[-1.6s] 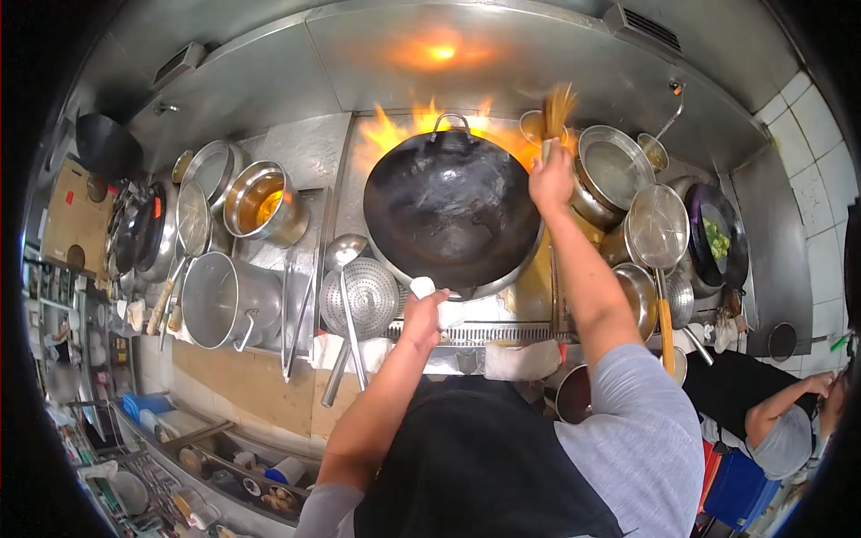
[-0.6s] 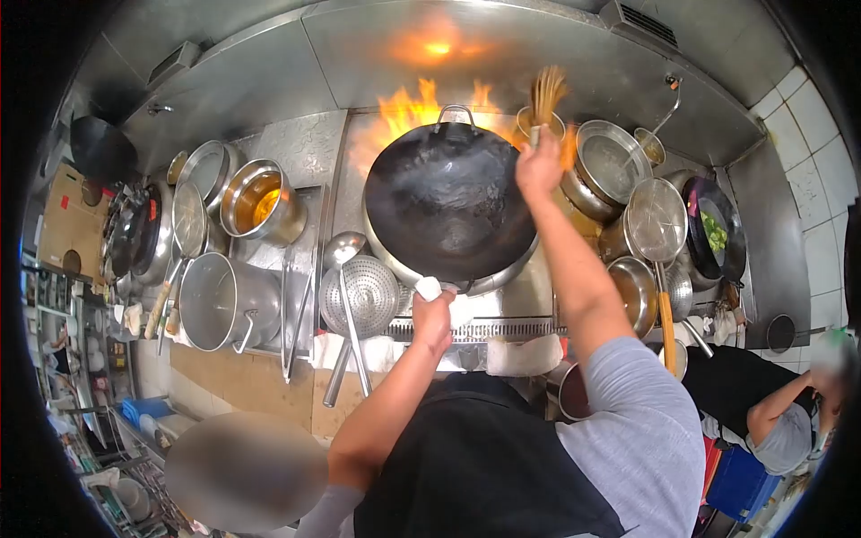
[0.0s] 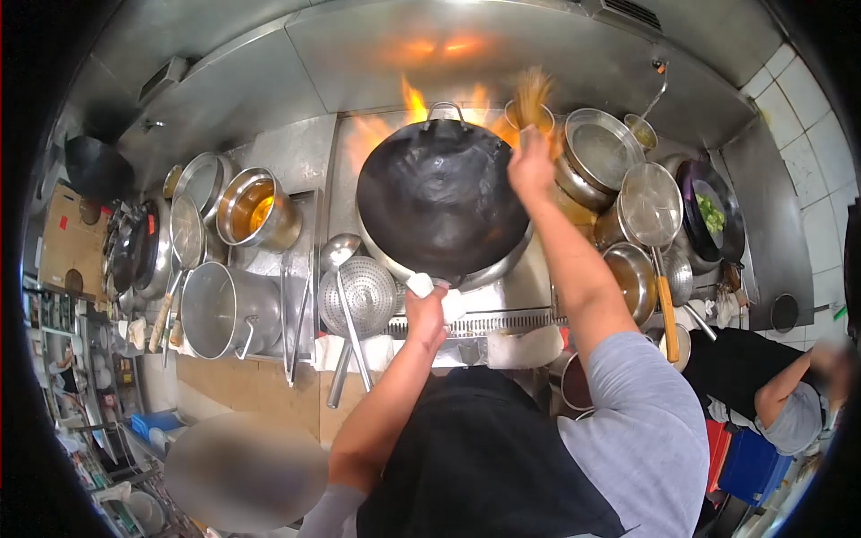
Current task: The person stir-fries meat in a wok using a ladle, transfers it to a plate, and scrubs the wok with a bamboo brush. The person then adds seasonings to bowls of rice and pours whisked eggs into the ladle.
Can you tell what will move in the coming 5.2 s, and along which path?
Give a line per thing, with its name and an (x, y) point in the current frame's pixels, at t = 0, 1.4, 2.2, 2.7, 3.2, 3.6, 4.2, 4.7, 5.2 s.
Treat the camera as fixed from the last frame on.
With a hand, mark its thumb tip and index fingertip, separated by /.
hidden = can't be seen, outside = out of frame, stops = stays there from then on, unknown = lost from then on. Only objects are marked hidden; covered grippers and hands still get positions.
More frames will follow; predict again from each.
bamboo wok brush: (530, 108) (408, 247) (542, 157) (456, 264) (517, 318) (520, 327) stops
white cloth: (432, 292) (430, 291) (436, 324) (441, 345) (441, 352) (441, 352) (441, 352) (441, 352) hidden
left hand: (447, 285)/(437, 277) (440, 285)/(427, 277) (444, 319)/(435, 307) (446, 364)/(425, 334) (450, 423)/(455, 401) (496, 482)/(511, 472) outside (527, 537)/(539, 527) (554, 527)/(561, 522)
right hand: (521, 145)/(531, 128) (444, 268)/(429, 245) (568, 187)/(556, 168) (488, 272)/(476, 257) (493, 360)/(512, 345) (544, 512)/(568, 508) outside outside outside

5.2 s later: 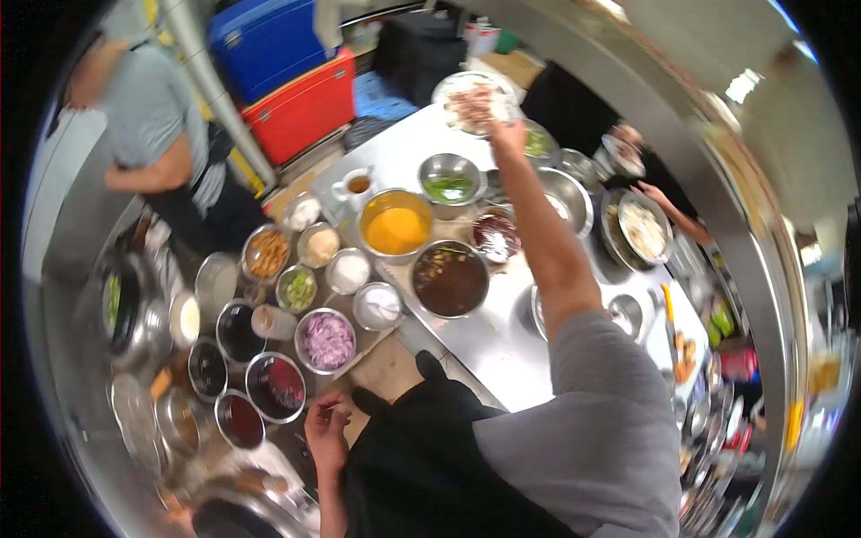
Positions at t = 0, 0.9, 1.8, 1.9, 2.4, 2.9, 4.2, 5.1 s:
steel bowl of rice and diced meat: (475, 104) (389, 381) (510, 350) (510, 350) (510, 350) (510, 350) (370, 375) (316, 367)
small metal spoon: (383, 308) (383, 308) (383, 308) (383, 308) (393, 313) (389, 318) (427, 343) (387, 317)
left hand: (342, 409)/(337, 396) (351, 397)/(355, 390) (437, 403)/(443, 387) (405, 387)/(408, 374) (330, 405)/(333, 396) (423, 380)/(423, 376) (346, 387)/(348, 386) (305, 388)/(309, 383)
right hand: (490, 120)/(498, 120) (416, 394)/(425, 389) (496, 374)/(499, 370) (442, 381)/(442, 374) (395, 327)/(401, 316) (409, 344)/(401, 331) (459, 357)/(451, 350) (417, 323)/(409, 319)

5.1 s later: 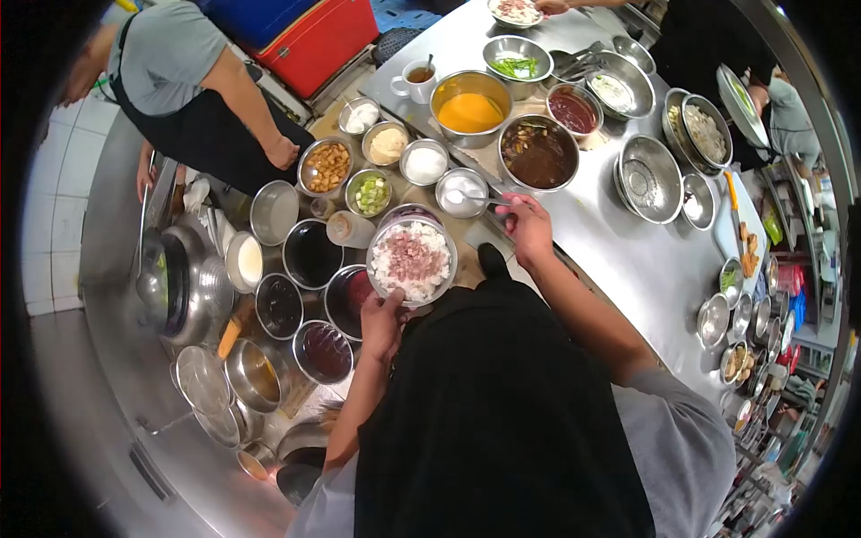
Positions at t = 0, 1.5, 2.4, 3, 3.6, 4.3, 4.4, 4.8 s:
steel bowl of rice and diced meat: (412, 261) (402, 249) (401, 244) (398, 241) (397, 255) (398, 238) stops
small metal spoon: (478, 199) (436, 170) (430, 171) (423, 185) (396, 152) (406, 182) (415, 192) (400, 143)
left hand: (399, 290)/(402, 284) (395, 280)/(397, 277) (394, 275)/(395, 270) (393, 271)/(395, 269) (395, 288)/(398, 286) (398, 268)/(399, 264) stops
right hand: (515, 198)/(504, 196) (453, 165)/(448, 166) (448, 169)/(442, 170) (471, 177)/(459, 176) (407, 141)/(403, 144) (452, 160)/(440, 163) (451, 172)/(439, 175) (419, 142)/(414, 141)

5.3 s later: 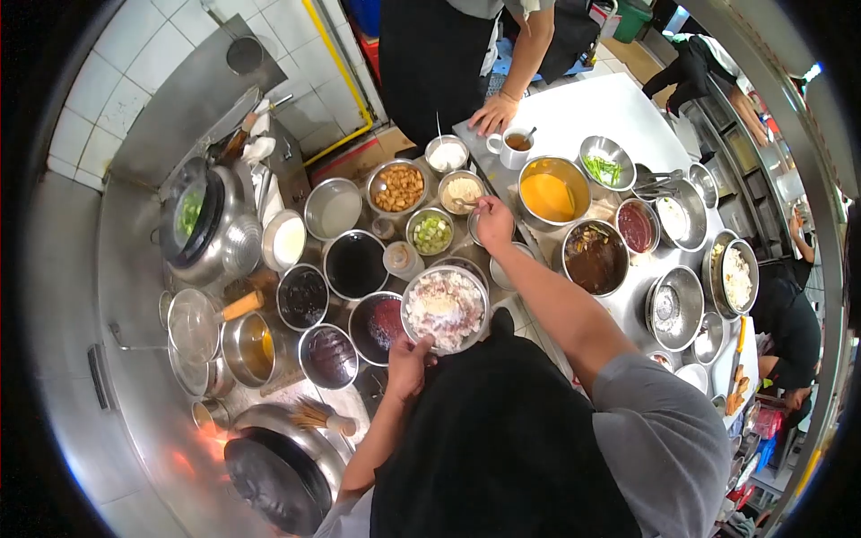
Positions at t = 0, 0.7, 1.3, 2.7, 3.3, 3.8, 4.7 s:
steel bowl of rice and diced meat: (445, 309) (447, 307) (458, 290) (451, 328) (449, 346) (491, 374) (627, 384)
steel bowl of rice and diced meat: (661, 362) (661, 362) (661, 362) (661, 362) (661, 362) (661, 362) (642, 431)
small metal spoon: (467, 203) (473, 206) (495, 260) (459, 339) (535, 319) hidden hidden
left hand: (431, 336)/(431, 333) (431, 332)/(432, 328) (442, 312)/(442, 306) (429, 345)/(432, 342) (427, 364)/(429, 356) (464, 389)/(464, 381) (606, 393)/(605, 385)
right hand: (481, 201)/(478, 202) (495, 203)/(489, 200) (536, 261)/(526, 259) (496, 331)/(485, 331) (563, 320)/(553, 320) (576, 375)/(575, 366) (638, 450)/(638, 440)

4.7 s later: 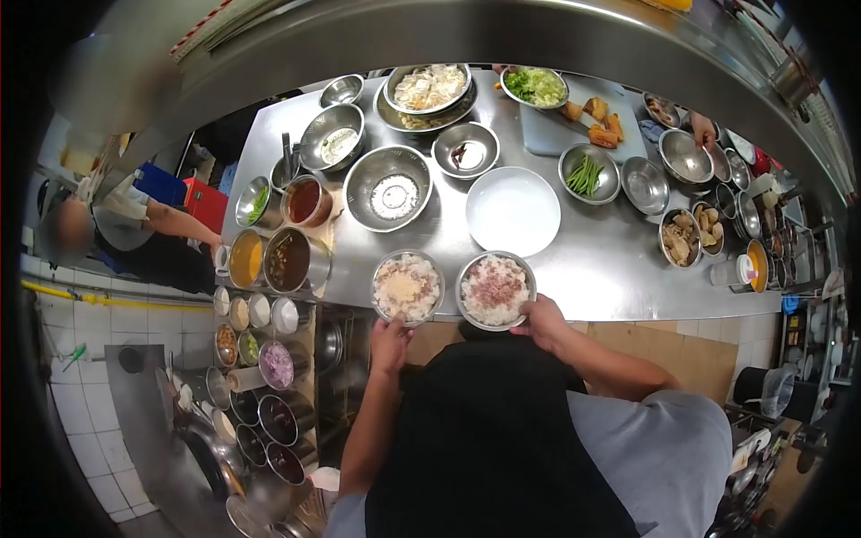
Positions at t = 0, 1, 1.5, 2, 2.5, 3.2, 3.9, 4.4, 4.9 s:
bamboo wok brush: (341, 505) (341, 505) (341, 505) (341, 505) (341, 505) (341, 505) outside outside outside
steel bowl of rice and diced meat: (406, 288) (412, 264) (412, 264) hidden hidden hidden hidden hidden hidden
steel bowl of rice and diced meat: (495, 291) (496, 261) hidden hidden hidden hidden hidden hidden hidden
long steel ladle: hidden hidden (458, 535) (458, 535) (458, 535) (458, 535) outside outside outside
left hand: (400, 314)/(399, 308) (422, 385)/(415, 385) (392, 473)/(403, 470) (415, 466)/(416, 464) (407, 484)/(408, 478) (395, 478)/(394, 476) (433, 503)/(434, 496) (433, 520)/(438, 515) (439, 515)/(447, 511)
right hand: (518, 306)/(513, 297) (495, 341)/(477, 330) (361, 385)/(344, 387) (329, 456)/(332, 454) (377, 494)/(381, 493) (389, 494)/(390, 493) outside outside outside

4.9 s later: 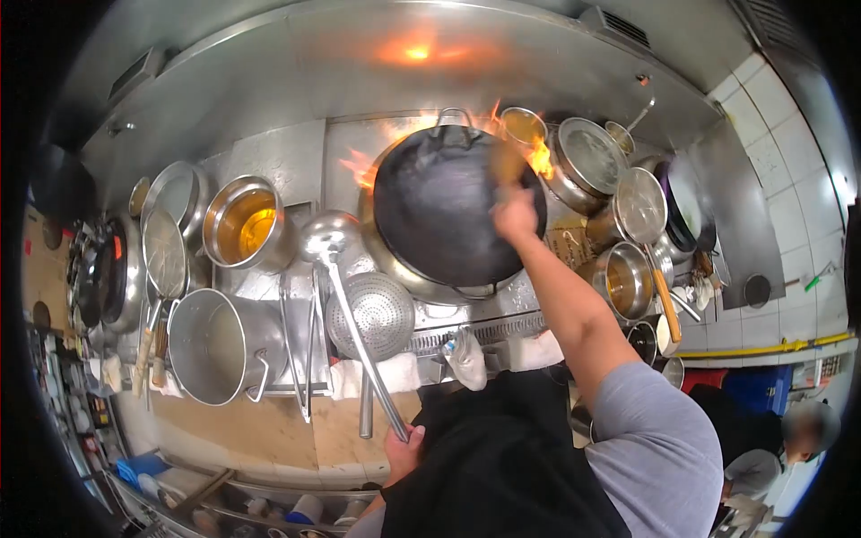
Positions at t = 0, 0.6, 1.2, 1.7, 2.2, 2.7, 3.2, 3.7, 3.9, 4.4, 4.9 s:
black wok: (459, 206) (459, 206) (459, 206) (459, 206) (459, 206) (474, 217) (510, 254) (495, 225) (490, 231) (495, 249) (495, 249)
bamboo wok brush: (507, 175) (571, 139) (608, 176) (538, 320) stops
long steel ladle: (350, 320) (321, 315) (359, 297) (528, 199) (593, 252) (651, 318) (652, 340) (681, 361) (685, 365) (546, 279) (634, 306)
left hand: (419, 428)/(411, 431) (451, 444)/(438, 448) (471, 450)/(454, 450) (533, 395)/(517, 372) (541, 417)/(539, 393) (508, 321)/(500, 295) (529, 327)/(511, 330) (489, 322)/(483, 284) (482, 322)/(482, 283) (524, 406)/(512, 384) (473, 421)/(462, 405)
right hand: (495, 207)/(510, 186) (554, 180)/(573, 158) (586, 213)/(610, 194) (552, 382)/(564, 325) (583, 303)/(591, 284) (623, 393)/(639, 368) (646, 386)/(653, 360) (697, 398)/(691, 382) (712, 421)/(698, 393) (602, 333)/(587, 319) (667, 361)/(655, 333)

